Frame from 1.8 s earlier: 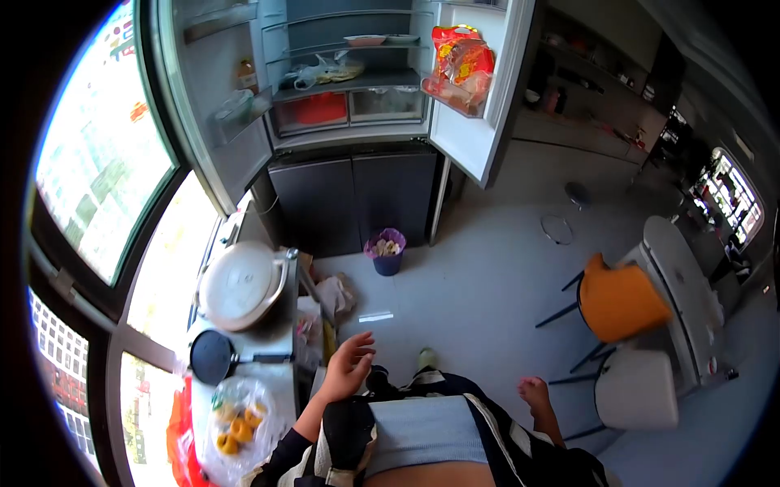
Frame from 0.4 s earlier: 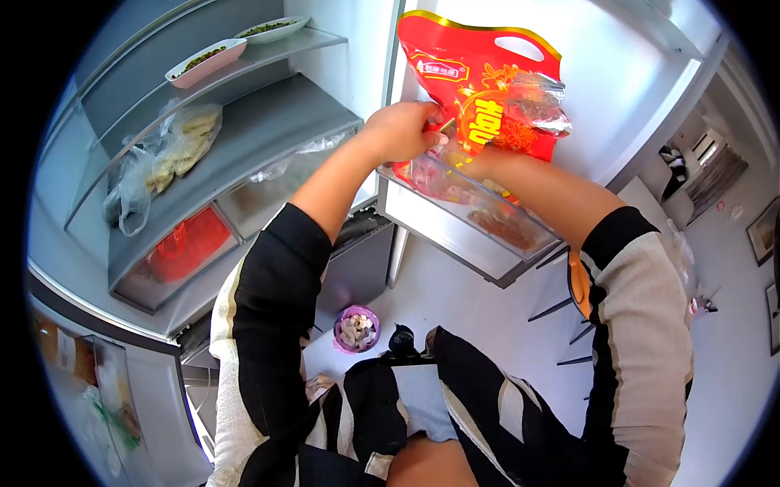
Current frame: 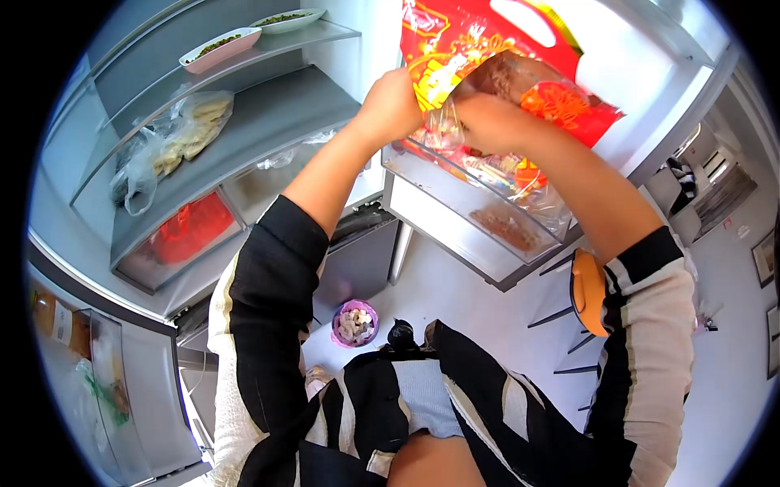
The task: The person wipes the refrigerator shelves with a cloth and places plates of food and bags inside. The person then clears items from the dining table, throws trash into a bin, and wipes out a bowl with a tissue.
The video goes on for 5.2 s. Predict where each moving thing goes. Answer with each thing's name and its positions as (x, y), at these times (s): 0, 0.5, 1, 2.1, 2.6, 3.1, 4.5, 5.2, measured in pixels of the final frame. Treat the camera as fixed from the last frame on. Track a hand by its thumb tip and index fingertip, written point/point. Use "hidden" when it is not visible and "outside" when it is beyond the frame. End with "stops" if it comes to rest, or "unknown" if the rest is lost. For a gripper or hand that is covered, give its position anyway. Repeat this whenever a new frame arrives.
large red snack bag: (500, 91) (490, 89) (434, 81) (351, 112) (350, 102) (337, 62) (462, 22) (478, 15)
small white round lid: hidden (424, 170) (424, 170) (587, 123) (372, 276) hidden hidden hidden
bunch of small red snack packets: hidden hidden hidden hidden hidden (337, 149) (446, 57) (427, 56)
left hand: (429, 99)/(430, 82) (414, 56)/(414, 42) (369, 34)/(360, 27) (213, 57)/(211, 62) (209, 86)/(211, 90) (224, 116)/(222, 113) outside (395, 76)/(385, 69)
right hand: (454, 137)/(450, 123) (474, 75)/(465, 70) (453, 79)/(455, 61) (594, 151)/(563, 96) (387, 287)/(390, 253) (470, 304)/(441, 268) (392, 69)/(394, 64) (422, 92)/(412, 78)

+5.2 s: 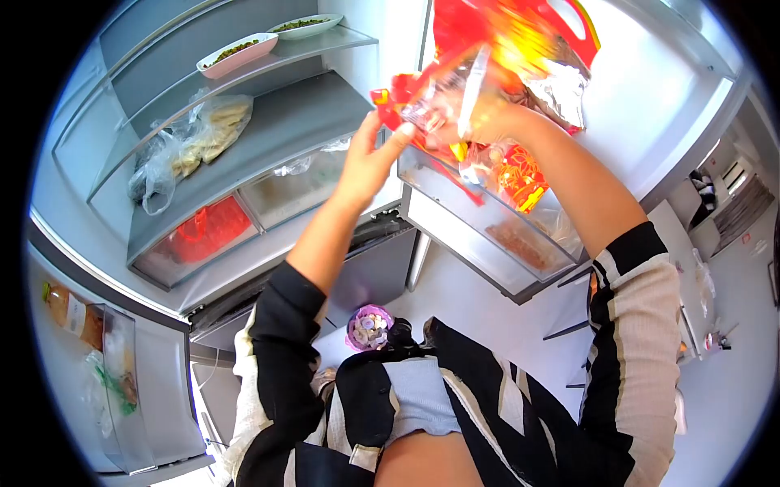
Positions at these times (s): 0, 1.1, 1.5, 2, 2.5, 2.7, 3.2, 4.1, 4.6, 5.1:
large red snack bag: (500, 91) (533, 109) (532, 101) (535, 99) (490, 44) (388, 59) (196, 216) (401, 339) (400, 359) (399, 355)
bunch of small red snack packets: (439, 119) (512, 151) (502, 199) (506, 205) (492, 197) (507, 278) stops
left hand: (406, 123)/(398, 107) (487, 26)/(501, 16) (509, 4)/outside (535, 11)/(541, 4) outside outside (199, 259)/(185, 250) (415, 432)/(401, 424) (433, 442)/(426, 436) (436, 429)/(429, 426)
right hand: (434, 143)/(427, 120) (476, 142)/(481, 113) (470, 151)/(496, 107) (455, 107)/(460, 67) (516, 174)/(503, 165) (521, 177)/(501, 151) (615, 152)/(601, 141) (415, 341)/(415, 334) (417, 351)/(417, 348) (413, 352)/(404, 339)

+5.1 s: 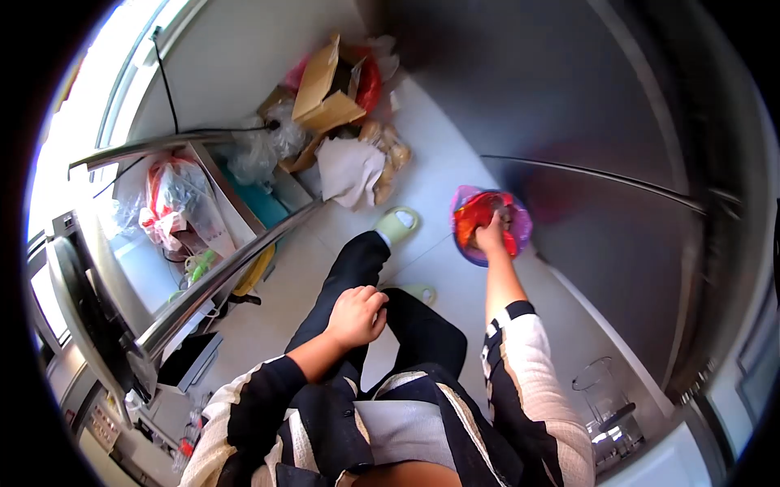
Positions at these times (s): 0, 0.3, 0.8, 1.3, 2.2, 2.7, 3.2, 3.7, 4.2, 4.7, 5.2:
large red snack bag: (480, 219) (491, 187) stops
left hand: (382, 313)/(383, 303) (386, 251)/(394, 230) unknown
right hand: (480, 227)/(496, 210) (472, 226)/(473, 225) (479, 294)/(476, 290) (575, 467)/(591, 447) (588, 453)/(602, 468) (527, 432)/(620, 477) unknown

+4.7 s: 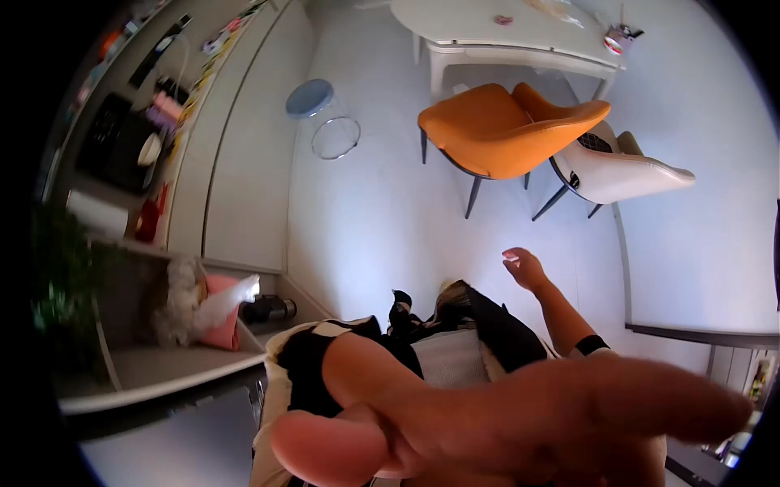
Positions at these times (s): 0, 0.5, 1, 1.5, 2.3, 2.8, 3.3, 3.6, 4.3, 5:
orange chair: (506, 131) (506, 131) (515, 159) (522, 170) (408, 234) (318, 266) (304, 221) (361, 108) stops
left hand: outside (517, 1)/(660, 63) (492, 172)/(467, 186) (541, 199)/(548, 207) (402, 288)/(413, 284) (305, 336)/(314, 327) (304, 304)/(313, 299) (364, 252)/(366, 253) (455, 71)/(455, 67) (502, 58)/(500, 55)
right hand: (505, 262)/(506, 255) (608, 182)/(609, 182) (584, 146)/(590, 144) (587, 154)/(592, 151) (472, 189)/(478, 183) (387, 232)/(393, 229) (433, 205)/(438, 200) (515, 188)/(512, 181) (529, 106)/(530, 107) (527, 10)/outside

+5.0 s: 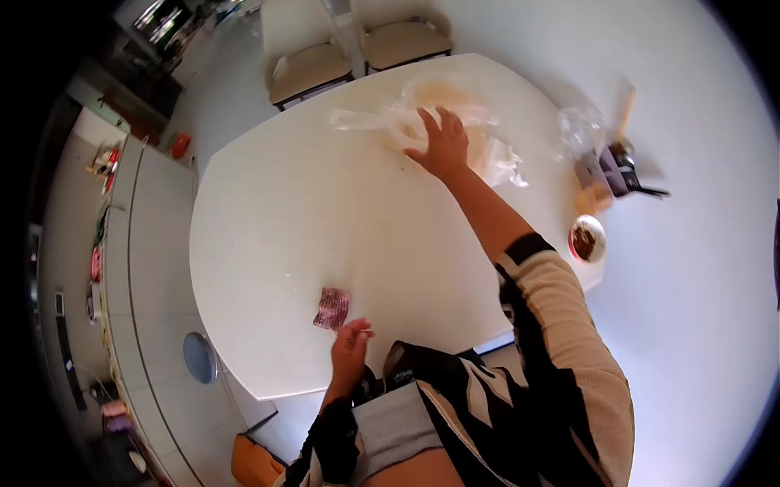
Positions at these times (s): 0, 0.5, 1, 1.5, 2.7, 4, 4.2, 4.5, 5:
plastic bag of flatbread: (427, 119) (436, 131) (387, 206) (395, 209) (401, 231) stops
empty clear plastic bag: (580, 130) (580, 130) (580, 130) (577, 146) (348, 273) (366, 275) (363, 293) (345, 393) outside
crumpled whitish plastic bag: hidden hidden hidden hidden (557, 126) (535, 156) (479, 241) (391, 401) outside
left hand: (365, 337)/(364, 323) (375, 291)/(370, 270) (350, 247)/(346, 226) (361, 258)/(358, 233) (332, 287)/(326, 276) (344, 286)/(338, 271) (345, 289)/(347, 270) (335, 371)/(343, 333) outside
right hand: (414, 151)/(423, 119) (425, 111)/(425, 102) (508, 120)/(520, 100) (543, 147)/(542, 142) (513, 159)/(510, 146) (546, 156)/(531, 143) (498, 241)/(467, 220) (401, 414)/(373, 407) outside

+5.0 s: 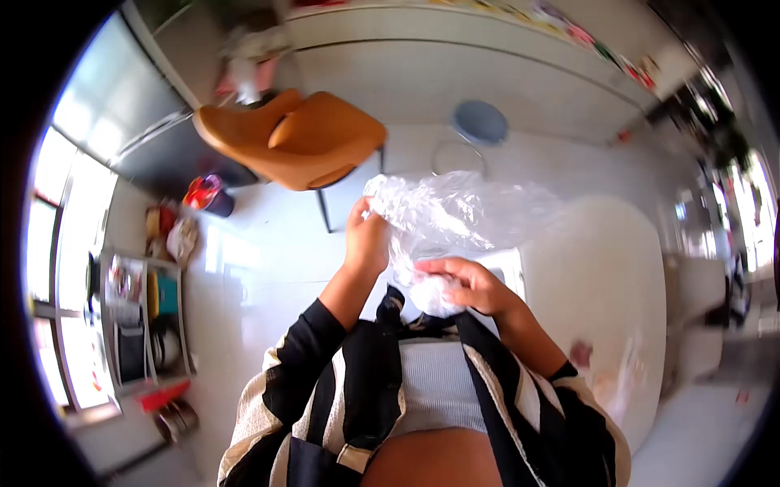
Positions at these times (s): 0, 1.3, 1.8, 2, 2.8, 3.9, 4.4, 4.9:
large red snack bag: (200, 192) (200, 192) (200, 192) (200, 192) (200, 192) (246, 209) (272, 217) (362, 195)
trash bin with purple liner: (210, 197) (210, 197) (210, 197) (210, 197) (210, 197) (260, 215) (277, 239) (369, 220)
empty clear plastic bag: (408, 209) (165, 169) (270, 66) (289, 80) hidden hidden hidden hidden
crumpled whitish plastic bag: (435, 290) (186, 168) (286, 64) (300, 77) hidden hidden hidden hidden
left hand: (395, 210)/(390, 203) (196, 176)/(184, 157) (213, 146)/(214, 128) (201, 205)/(201, 199) (198, 234)/(202, 229) (244, 229)/(245, 224) (246, 226)/(255, 223) (336, 201)/(342, 204)
right hand: (452, 297)/(429, 267) (198, 175)/(196, 172) (290, 67)/(293, 55) (285, 71)/(288, 67) (301, 66)/(304, 62) (248, 309)/(250, 303) (281, 265)/(296, 272) (360, 301)/(368, 300)

